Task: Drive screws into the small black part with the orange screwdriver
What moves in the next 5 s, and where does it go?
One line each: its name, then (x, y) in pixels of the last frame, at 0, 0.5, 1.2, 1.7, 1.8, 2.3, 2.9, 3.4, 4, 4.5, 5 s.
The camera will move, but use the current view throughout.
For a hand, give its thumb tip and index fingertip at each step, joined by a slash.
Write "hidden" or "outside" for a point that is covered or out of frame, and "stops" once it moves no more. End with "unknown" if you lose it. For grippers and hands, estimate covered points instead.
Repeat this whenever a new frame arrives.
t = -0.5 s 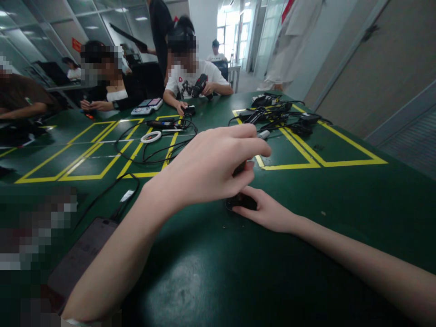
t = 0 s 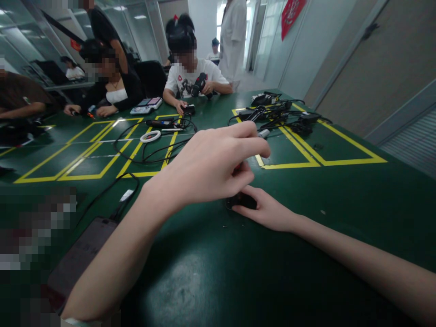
orange-handled screwdriver: (239, 171) (241, 169) (229, 152) (207, 203) (221, 211) stops
black part with round metal end: (243, 201) (243, 200) (241, 199) (243, 196) (243, 196) (244, 195) (244, 196) (244, 198) (245, 199) (248, 189) (238, 207)
small black cover piece: hidden hidden hidden (224, 183) (223, 186) (231, 185) (231, 186) (232, 187) (226, 184) (217, 177) (216, 177)
left hand: (242, 163)/(261, 163) (244, 160)/(261, 162) (232, 145)/(255, 140) (216, 200)/(222, 189) (220, 205)/(224, 190) (229, 197)/(234, 187) (230, 198)/(241, 183) (229, 197)/(239, 185) (227, 205)/(227, 193) (210, 199)/(216, 187) (211, 198)/(219, 180)
right hand: (232, 208)/(226, 197) (232, 207)/(227, 197) (232, 208)/(225, 196) (233, 201)/(226, 200) (234, 200)/(224, 198) (235, 200)/(227, 192) (236, 201)/(235, 188) (235, 201)/(232, 189) (244, 208)/(235, 191) (251, 195)/(244, 177) (234, 213)/(223, 197)

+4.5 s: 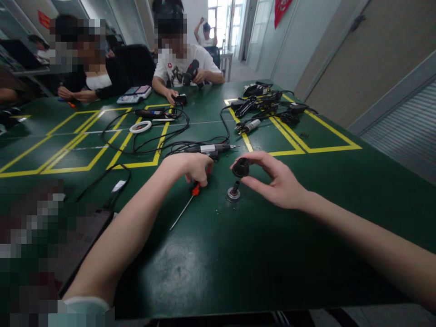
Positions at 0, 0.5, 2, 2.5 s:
black part with round metal end: (238, 174) (230, 193) (231, 192) (236, 201)
small black cover piece: (209, 166) (208, 166) (203, 156) (210, 155)
left hand: (203, 187)/(209, 176) (204, 186)/(211, 170) (195, 168)/(204, 163) (209, 167)/(209, 160)
right hand: (242, 180)/(235, 164) (226, 199)/(216, 184) (211, 210)/(205, 183) (226, 201)/(224, 199)

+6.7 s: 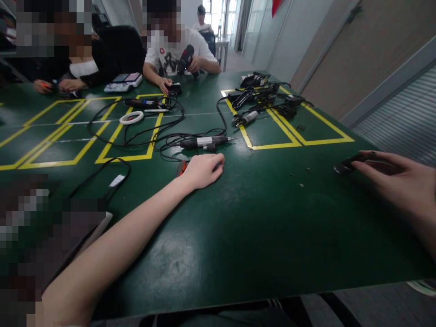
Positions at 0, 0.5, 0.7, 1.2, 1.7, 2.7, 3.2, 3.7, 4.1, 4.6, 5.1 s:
black part with round metal end: (353, 163) (352, 163) (351, 162) (348, 161) (348, 161) (348, 161) (348, 161) (345, 164) (343, 165) (343, 162) (342, 160)
tiny screw: (292, 174) (292, 174) (292, 174) (292, 174) (298, 173) (329, 168) hidden hidden hidden hidden hidden
right hand: (349, 164)/(353, 158) (336, 172)/(353, 161) (335, 173)/(353, 155) (295, 172)/(291, 169) (299, 174)/(296, 176) (336, 177)/(334, 177) (354, 166)/(350, 162) unknown

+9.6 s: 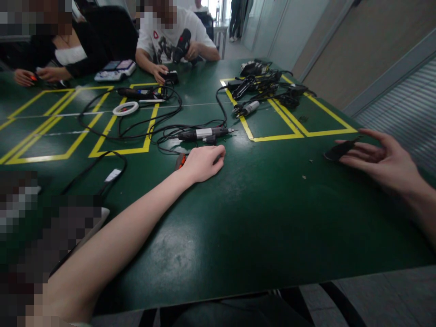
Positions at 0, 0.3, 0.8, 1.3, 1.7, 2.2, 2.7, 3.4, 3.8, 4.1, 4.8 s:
tiny screw: (311, 161) (311, 161) (311, 162) (316, 165) (322, 168) (323, 167) hidden hidden hidden hidden hidden

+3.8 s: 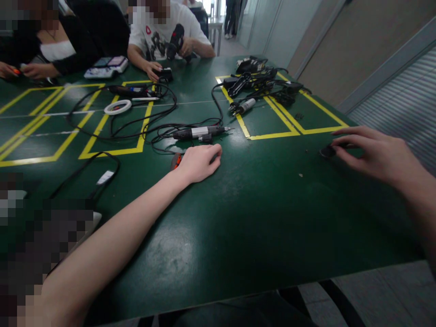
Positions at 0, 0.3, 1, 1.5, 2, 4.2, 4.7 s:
right hand: (334, 152)/(330, 150) (332, 151)/(330, 150) (331, 149)/(332, 135) (329, 148)/(333, 135) (326, 145)/(331, 139) (327, 154)/(333, 145) (331, 153)/(335, 147)

